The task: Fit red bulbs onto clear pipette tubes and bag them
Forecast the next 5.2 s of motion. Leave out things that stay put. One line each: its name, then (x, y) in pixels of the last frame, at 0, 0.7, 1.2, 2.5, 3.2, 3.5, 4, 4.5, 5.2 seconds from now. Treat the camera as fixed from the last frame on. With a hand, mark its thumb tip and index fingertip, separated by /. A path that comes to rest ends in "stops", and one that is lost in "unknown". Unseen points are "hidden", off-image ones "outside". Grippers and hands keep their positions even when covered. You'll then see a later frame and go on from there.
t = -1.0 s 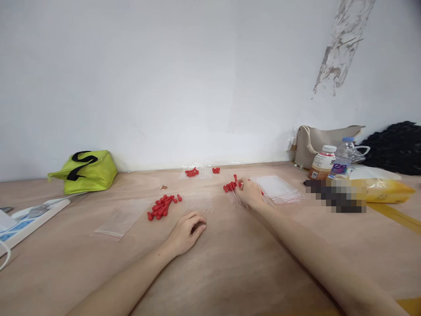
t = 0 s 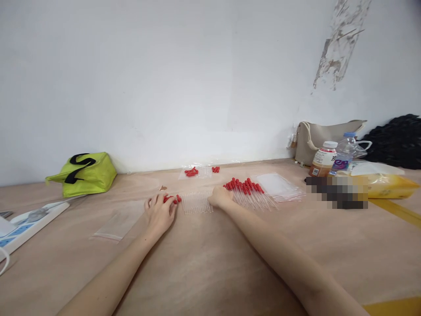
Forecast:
red rubber bulb: (179, 198) (183, 202) (201, 216) (207, 228) (215, 207) (228, 176) hidden hidden hidden
clear pipette tube: (211, 206) (224, 204) (223, 209) (217, 227) (228, 210) (233, 187) hidden hidden hidden
left hand: (175, 204)/(177, 201) (180, 204)/(184, 204) (200, 217)/(201, 216) (210, 229)/(210, 233) (204, 221)/(206, 212) (204, 223)/(209, 217) (185, 203)/(182, 197) (173, 200)/(170, 196) (179, 202)/(180, 199)
right hand: (213, 200)/(213, 197) (233, 210)/(226, 205) (230, 212)/(225, 211) (221, 226)/(221, 228) (232, 208)/(231, 211) (234, 184)/(233, 180) (225, 196)/(228, 197) (226, 200)/(229, 203) (227, 200)/(230, 203)

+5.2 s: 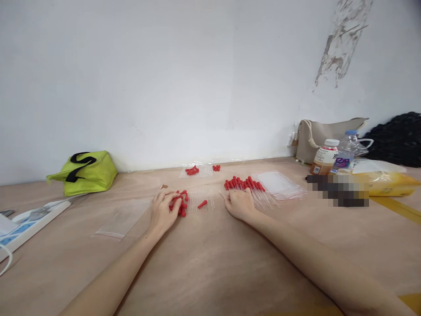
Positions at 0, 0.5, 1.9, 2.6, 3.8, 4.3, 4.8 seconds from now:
red rubber bulb: hidden hidden (207, 223) (206, 229) (229, 181) hidden hidden
clear pipette tube: (224, 197) (225, 204) (219, 221) (217, 227) (232, 192) hidden hidden
red rubber bulb: hidden hidden hidden hidden hidden (184, 210) (204, 221)
left hand: (180, 200)/(181, 197) (207, 225)/(215, 225) (210, 223)/(213, 225) (212, 229)/(211, 231) (204, 223)/(208, 223) (189, 212)/(180, 214) (200, 221)/(200, 221)
right hand: (228, 198)/(231, 200) (232, 208)/(234, 211) (226, 221)/(222, 224) (224, 224)/(227, 230) (232, 186)/(234, 186) (224, 194)/(226, 197) (234, 203)/(234, 205)

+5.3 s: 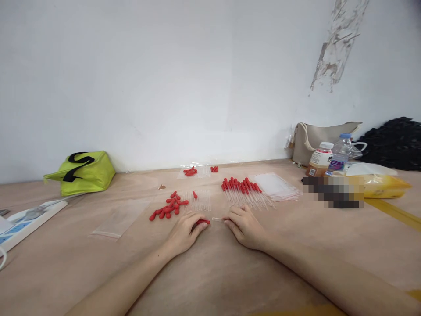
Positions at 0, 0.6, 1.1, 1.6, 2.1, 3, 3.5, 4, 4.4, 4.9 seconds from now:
red rubber bulb: (204, 221) (207, 227) (207, 230) (207, 228) (232, 175) hidden hidden hidden hidden hidden
clear pipette tube: (219, 219) (218, 227) (218, 229) (217, 229) (238, 184) hidden hidden hidden hidden hidden
red rubber bulb: (195, 195) (195, 195) (195, 195) (195, 195) (195, 195) (194, 193) (219, 200) (228, 206) stops
left hand: (207, 222)/(210, 224) (209, 226)/(212, 231) (212, 231)/(212, 234) (211, 229)/(213, 230) (203, 225)/(206, 224) (188, 211)/(184, 215) (183, 203)/(185, 203) (178, 202)/(173, 203) (191, 210)/(191, 207) (187, 210)/(185, 214)
right hand: (228, 221)/(223, 222) (226, 226)/(220, 228) (224, 227)/(226, 233) (221, 231)/(223, 235) (237, 184)/(236, 182) (193, 195)/(198, 196) (222, 202)/(224, 204) (232, 208)/(232, 209) stops

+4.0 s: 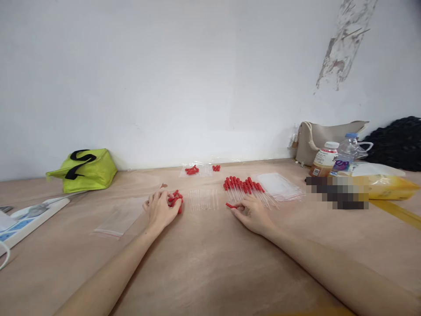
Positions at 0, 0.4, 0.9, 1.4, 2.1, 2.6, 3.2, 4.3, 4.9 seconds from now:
red rubber bulb: (230, 205) (230, 207) (232, 205) (233, 206) (225, 215) (226, 219) (225, 223) (250, 181) hidden
clear pipette tube: hidden hidden (189, 204) (193, 202) (211, 215) (215, 219) (215, 224) (251, 194) hidden
left hand: (179, 201)/(175, 202) (193, 209)/(192, 206) (188, 209)/(186, 213) (183, 210)/(191, 203) (205, 219)/(208, 220) (206, 223)/(213, 219) (208, 226)/(214, 225) (184, 208)/(178, 204) (180, 205)/(178, 204)
right hand: (235, 208)/(234, 209) (235, 209)/(234, 210) (237, 208)/(235, 208) (237, 208)/(230, 205) (225, 218)/(225, 217) (224, 221)/(220, 222) (222, 228)/(220, 229) (248, 173)/(244, 169) (227, 192)/(228, 193)

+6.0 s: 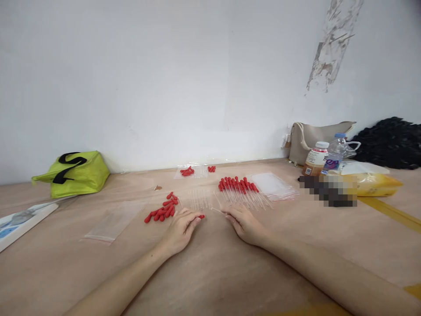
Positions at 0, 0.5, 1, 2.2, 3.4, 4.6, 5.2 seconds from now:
red rubber bulb: (201, 217) (202, 219) (204, 229) (245, 182) hidden hidden hidden
clear pipette tube: (220, 212) (213, 220) (213, 226) (250, 192) hidden hidden hidden
red rubber bulb: hidden hidden hidden hidden (166, 210) (202, 223) (205, 234)
clear pipette tube: hidden hidden hidden hidden (217, 196) (213, 224) (215, 233)
left hand: (200, 218)/(205, 217) (203, 221)/(207, 223) (207, 231)/(207, 235) (197, 225)/(201, 223) (173, 206)/(169, 208) (205, 224)/(207, 229) (207, 235)/(208, 240)
right hand: (229, 216)/(221, 212) (223, 225)/(216, 223) (222, 227)/(217, 228) (244, 185)/(244, 183) (226, 203)/(221, 193) (223, 229)/(219, 229) (222, 232)/(223, 237)

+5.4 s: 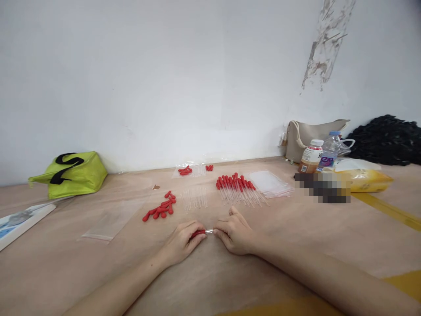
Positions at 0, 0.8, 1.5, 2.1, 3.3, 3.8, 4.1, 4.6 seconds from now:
red rubber bulb: (200, 232) (232, 184) (229, 183) hidden hidden hidden hidden hidden
clear pipette tube: (210, 231) (238, 194) (233, 194) hidden hidden hidden hidden hidden
red rubber bulb: hidden hidden hidden hidden (198, 221) (201, 226) (202, 228) (201, 230)
clear pipette tube: hidden hidden hidden (203, 200) (210, 218) (210, 223) (210, 226) (208, 229)
left hand: (205, 234)/(205, 238) (196, 226)/(200, 220) (197, 225)/(202, 228) (158, 210)/(162, 208) (202, 223)/(201, 224) (203, 226)/(205, 232) (204, 229)/(204, 233) (204, 230)/(204, 235)
right hand: (217, 231)/(218, 236) (235, 189)/(234, 194) (224, 187)/(226, 188) (207, 197)/(208, 193) (220, 221)/(217, 221) (218, 222)/(211, 223) (217, 224)/(214, 226) (213, 227)/(215, 232)

